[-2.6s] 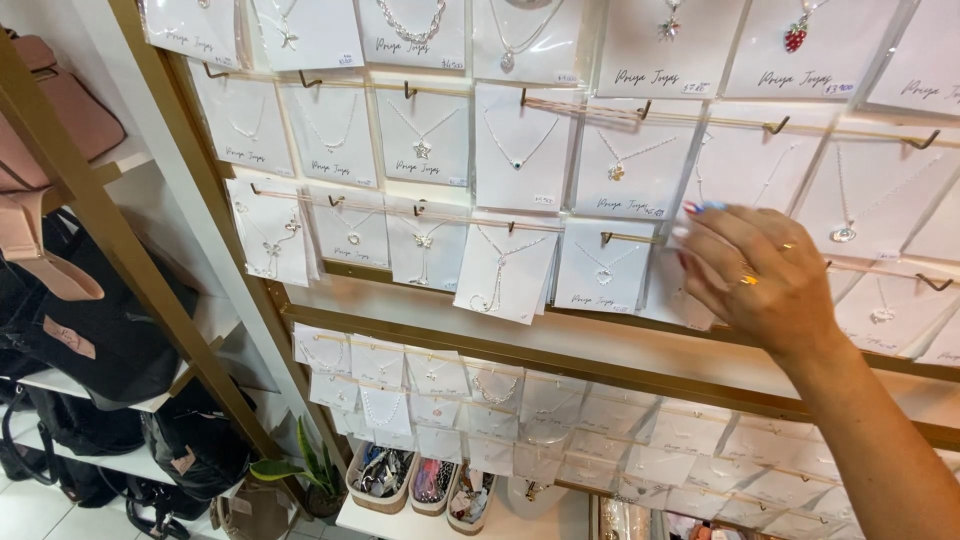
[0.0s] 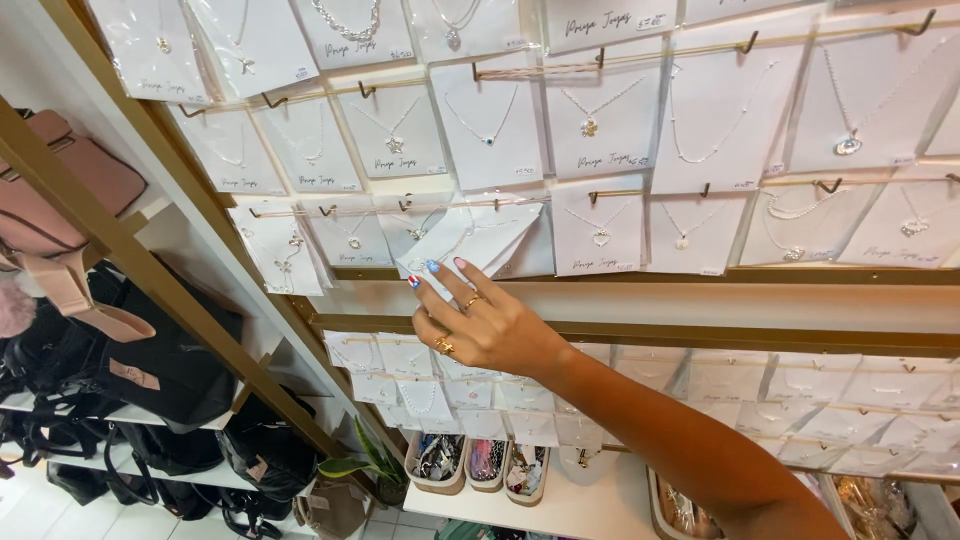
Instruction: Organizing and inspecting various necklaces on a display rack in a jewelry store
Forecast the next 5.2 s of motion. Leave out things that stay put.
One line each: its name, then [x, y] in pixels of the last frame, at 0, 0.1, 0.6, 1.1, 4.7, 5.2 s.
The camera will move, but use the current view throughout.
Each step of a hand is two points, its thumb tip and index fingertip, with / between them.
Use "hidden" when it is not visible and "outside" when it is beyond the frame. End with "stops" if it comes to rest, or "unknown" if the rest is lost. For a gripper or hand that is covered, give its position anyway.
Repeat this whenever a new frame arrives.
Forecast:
white necklace card with silver chain: [468, 246] [469, 243] [514, 248] [515, 242] hidden hidden
right hand: [428, 309]/[420, 313] [421, 311]/[416, 312] [511, 322]/[502, 317] [512, 532]/[512, 522] outside outside

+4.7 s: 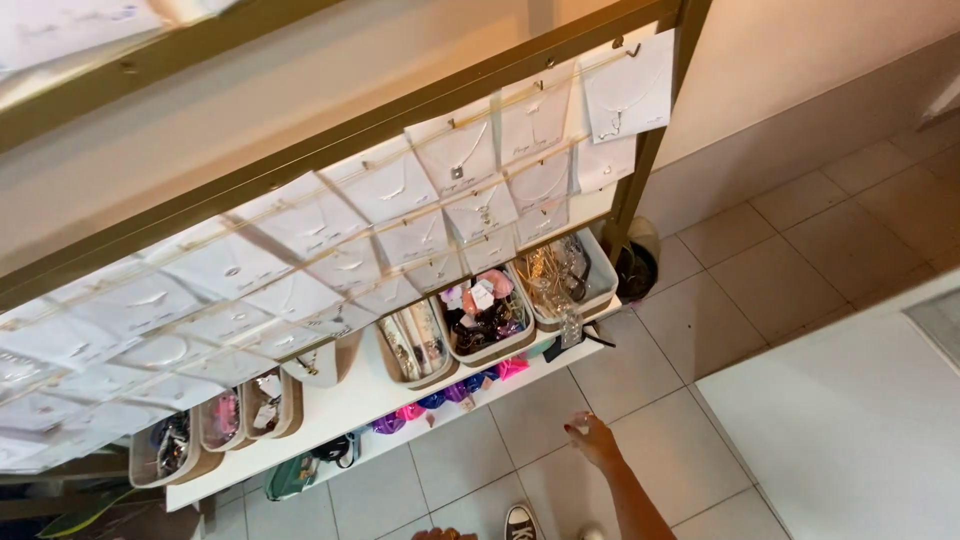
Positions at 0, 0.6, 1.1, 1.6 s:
silver hair accessory in clear plastic: hidden [562, 322] [572, 339] [569, 285]
right hand: [566, 427]/[570, 423] [549, 328]/[556, 328] [570, 344]/[570, 347] [571, 299]/[570, 295]

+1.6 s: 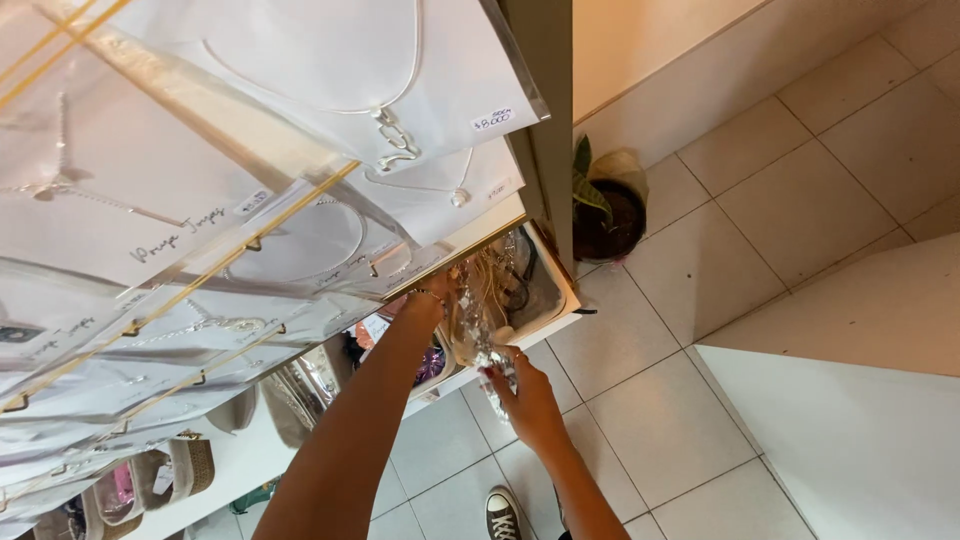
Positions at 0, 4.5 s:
left hand: [426, 268]/[438, 258] [405, 501]/[415, 492]
right hand: [487, 370]/[491, 351] outside

